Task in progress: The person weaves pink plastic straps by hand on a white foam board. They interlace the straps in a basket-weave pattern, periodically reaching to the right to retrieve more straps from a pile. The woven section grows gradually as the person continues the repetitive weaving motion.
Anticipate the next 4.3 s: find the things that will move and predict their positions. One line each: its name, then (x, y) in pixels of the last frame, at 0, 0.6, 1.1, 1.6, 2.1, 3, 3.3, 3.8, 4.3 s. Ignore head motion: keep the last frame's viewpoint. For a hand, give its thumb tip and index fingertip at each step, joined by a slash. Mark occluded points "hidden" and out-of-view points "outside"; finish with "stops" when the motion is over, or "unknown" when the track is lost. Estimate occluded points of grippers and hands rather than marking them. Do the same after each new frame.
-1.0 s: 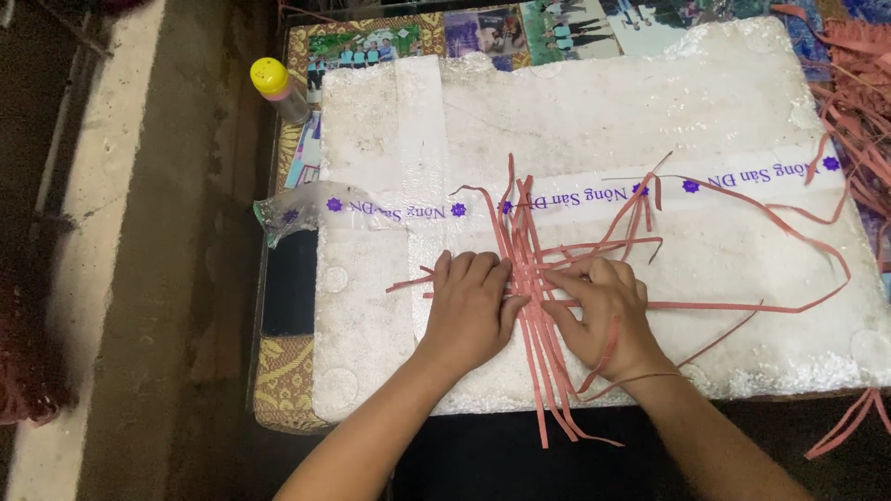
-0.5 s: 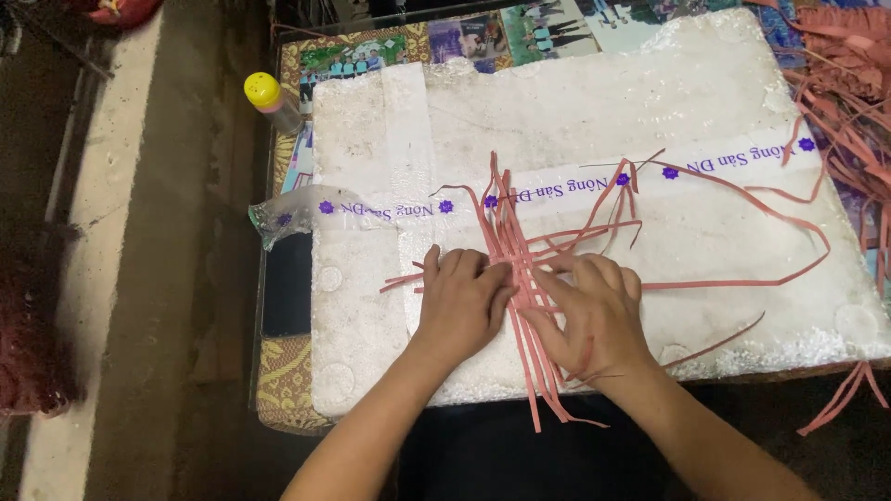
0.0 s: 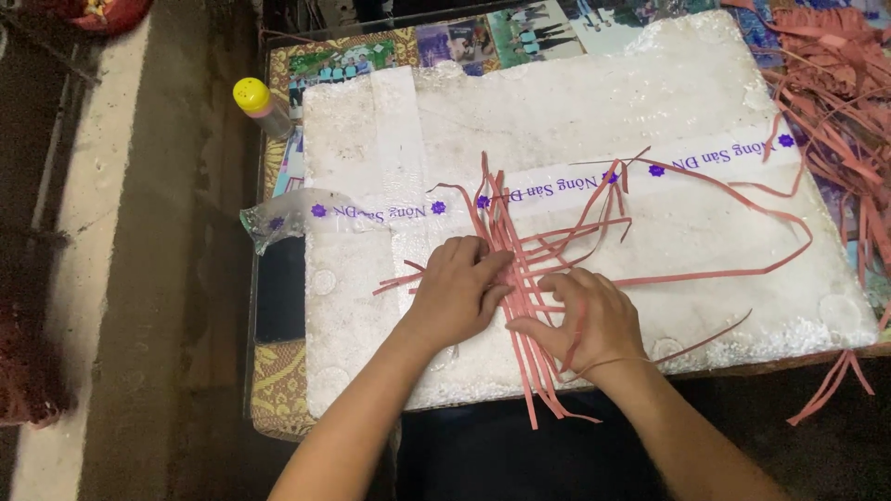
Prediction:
left hand: (508, 288)/(508, 261) (508, 288)/(507, 266) (503, 292)/(502, 288) (499, 311)/(503, 303) (495, 308)/(498, 300) (495, 299)/(502, 293) (496, 296)/(501, 288) (493, 291)/(492, 277) (497, 291)/(488, 282)
right hand: (514, 327)/(544, 288) (511, 325)/(531, 286) (555, 330)/(549, 312) (547, 306)/(545, 301) (549, 300)/(542, 297) (537, 294)/(528, 281) (537, 291)/(530, 277) stops

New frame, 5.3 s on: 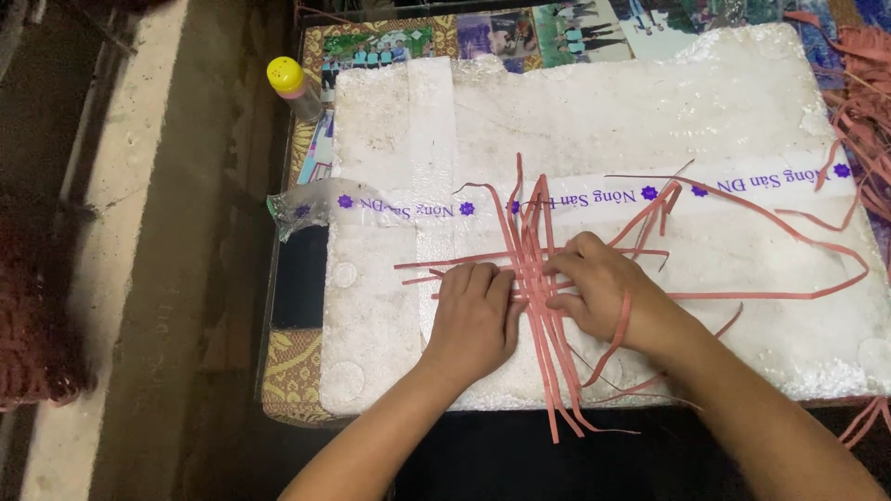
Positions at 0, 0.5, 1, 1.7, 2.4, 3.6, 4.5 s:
left hand: (521, 300)/(509, 276) (520, 302)/(513, 283) (524, 299)/(511, 273) (527, 302)/(506, 274) (523, 303)/(509, 257) stops
right hand: (552, 300)/(548, 270) (549, 296)/(545, 272) (549, 295)/(549, 260) (546, 299)/(548, 266) (525, 309)/(533, 248) (527, 303)/(537, 256) (550, 308)/(555, 272)

